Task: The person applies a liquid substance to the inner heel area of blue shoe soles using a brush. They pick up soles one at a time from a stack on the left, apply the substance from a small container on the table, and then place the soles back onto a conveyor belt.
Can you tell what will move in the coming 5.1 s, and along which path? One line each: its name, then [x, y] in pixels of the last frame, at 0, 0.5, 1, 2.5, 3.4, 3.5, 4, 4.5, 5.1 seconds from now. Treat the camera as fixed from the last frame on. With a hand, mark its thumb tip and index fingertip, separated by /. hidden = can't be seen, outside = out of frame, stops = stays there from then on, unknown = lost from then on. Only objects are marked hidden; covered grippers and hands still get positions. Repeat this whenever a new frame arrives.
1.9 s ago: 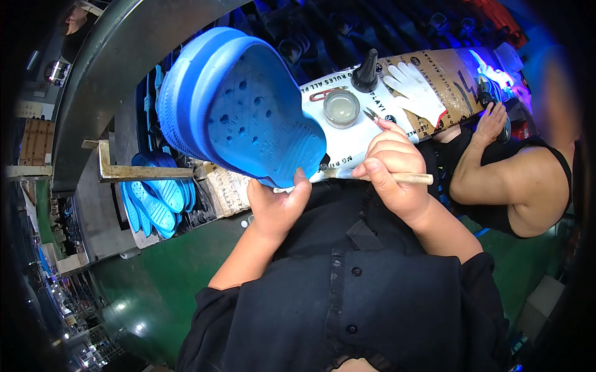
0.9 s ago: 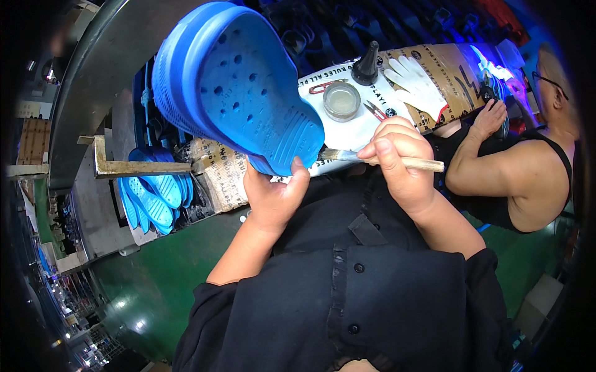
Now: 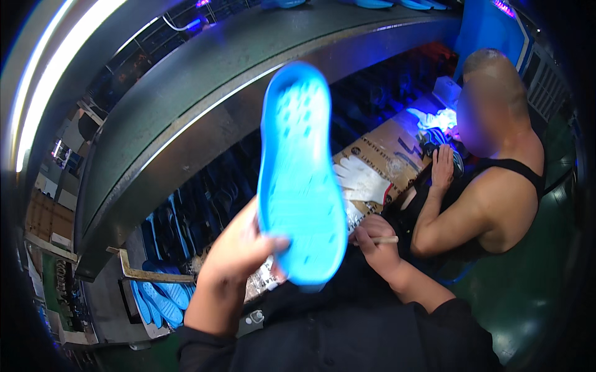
wooden-handled brush: [377, 240] [383, 233] [340, 237] [312, 213] [318, 222] [316, 228] [292, 272] [296, 267] [291, 273]
blue shoe sole: [300, 177] [332, 3] hidden hidden hidden hidden hidden hidden hidden
blue shoe sole: hidden hidden [162, 301] [226, 266] [203, 243] [203, 243] [201, 245] stops
blue shoe sole: hidden hidden hidden [246, 266] [231, 277] [230, 277] [217, 286] stops
left hand: [291, 231]/[297, 186] [287, 192]/[291, 176] [188, 317]/[199, 323] [230, 297]/[225, 291] [245, 270]/[236, 260] [246, 270]/[237, 260] [255, 274]/[245, 267] stops
right hand: [357, 229]/[354, 239] [372, 220]/[367, 233] [338, 223]/[337, 236] [302, 212]/[306, 214] [315, 205]/[310, 220] [312, 212]/[307, 227] [281, 269]/[287, 272] [282, 264]/[290, 266] [278, 272]/[288, 273]

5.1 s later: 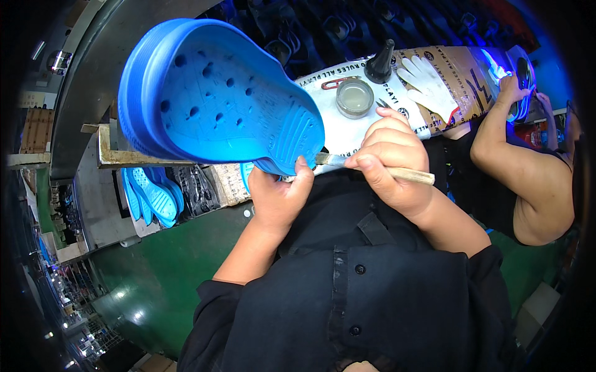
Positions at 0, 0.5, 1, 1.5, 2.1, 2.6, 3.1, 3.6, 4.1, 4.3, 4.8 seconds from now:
wooden-handled brush: [374, 167] [374, 168] [405, 154] [388, 163] [422, 151] [447, 148] [428, 139] [400, 141] [388, 144] [398, 148] [405, 150]
blue shoe sole: [226, 100] [221, 105] [231, 98] [241, 86] [267, 75] hidden hidden hidden hidden hidden hidden
blue shoe sole: [155, 193] [155, 193] [155, 193] [155, 193] [155, 193] [155, 193] [155, 193] [158, 189] [205, 213] [220, 181] [220, 155]
blue shoe sole: hidden hidden hidden hidden hidden hidden [165, 184] [173, 184] [220, 207] [234, 180] [228, 168]
left hand: [300, 161]/[291, 148] [301, 161]/[290, 147] [294, 152]/[278, 129] [304, 154]/[288, 134] [290, 181]/[283, 126] unknown
right hand: [356, 161]/[364, 167] [356, 158]/[363, 167] [400, 130]/[392, 151] [372, 150]/[376, 161] [413, 134]/[410, 149] [445, 129]/[435, 144] [430, 120]/[419, 137] [402, 119]/[394, 138] [389, 122]/[382, 143] [399, 127]/[389, 145] [406, 128]/[395, 148]

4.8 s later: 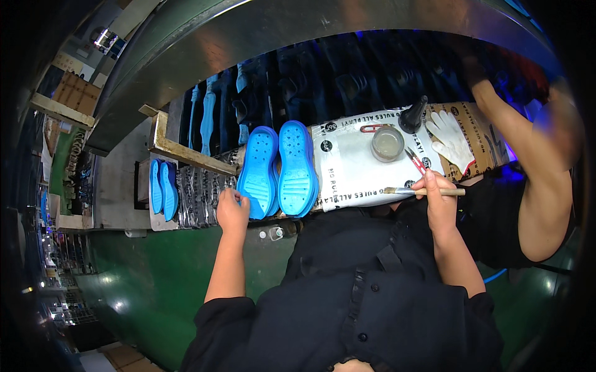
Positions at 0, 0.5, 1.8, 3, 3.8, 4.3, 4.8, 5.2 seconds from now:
wooden-handled brush: [425, 192] [425, 190] [398, 207] [406, 211] [416, 205] [424, 207] [439, 207] [467, 206]
blue shoe sole: [258, 173] [254, 167] [302, 139] [302, 136] [308, 132] [315, 130] [313, 107] [493, 98]
left hand: [242, 198]/[236, 197] [245, 190]/[248, 182] [332, 200]/[327, 187] [335, 198]/[329, 186] [339, 195]/[332, 180] [343, 195]/[338, 185] [344, 179]/[337, 163] [477, 152]/[456, 117]
right hand: [428, 173]/[416, 190] [429, 171]/[415, 186] [392, 197]/[388, 205] [393, 198]/[394, 208] [404, 191]/[403, 202] [415, 195]/[412, 205] [436, 192]/[429, 204] [458, 187]/[446, 198]

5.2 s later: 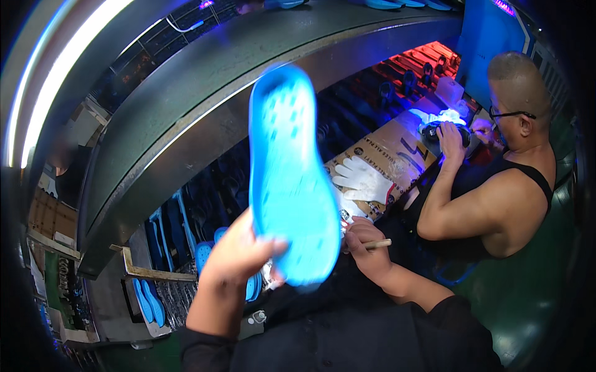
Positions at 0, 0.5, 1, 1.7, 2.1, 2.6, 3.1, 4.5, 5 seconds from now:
wooden-handled brush: [367, 246] [365, 238] [345, 241] [310, 213] [315, 211] [321, 230] [300, 269] stops
blue shoe sole: [223, 236] [223, 236] [240, 259] [240, 261] [235, 258] [216, 242] [216, 243] [217, 253] [215, 248]
blue shoe sole: [292, 177] [326, 7] hidden hidden hidden hidden hidden hidden hidden
left hand: [283, 233]/[292, 197] [275, 177]/[284, 168] [237, 285]/[228, 281] [244, 287]/[244, 279] [242, 280]/[244, 273] [256, 271]/[240, 258] [263, 274]/[245, 261] [263, 277]/[247, 268] [263, 277]/[254, 268]
right hand: [345, 237]/[344, 249] [360, 226]/[355, 239] [341, 225]/[338, 242] [300, 212]/[306, 213] [304, 206]/[308, 211] [316, 217]/[311, 228] [288, 267]/[294, 269] stops

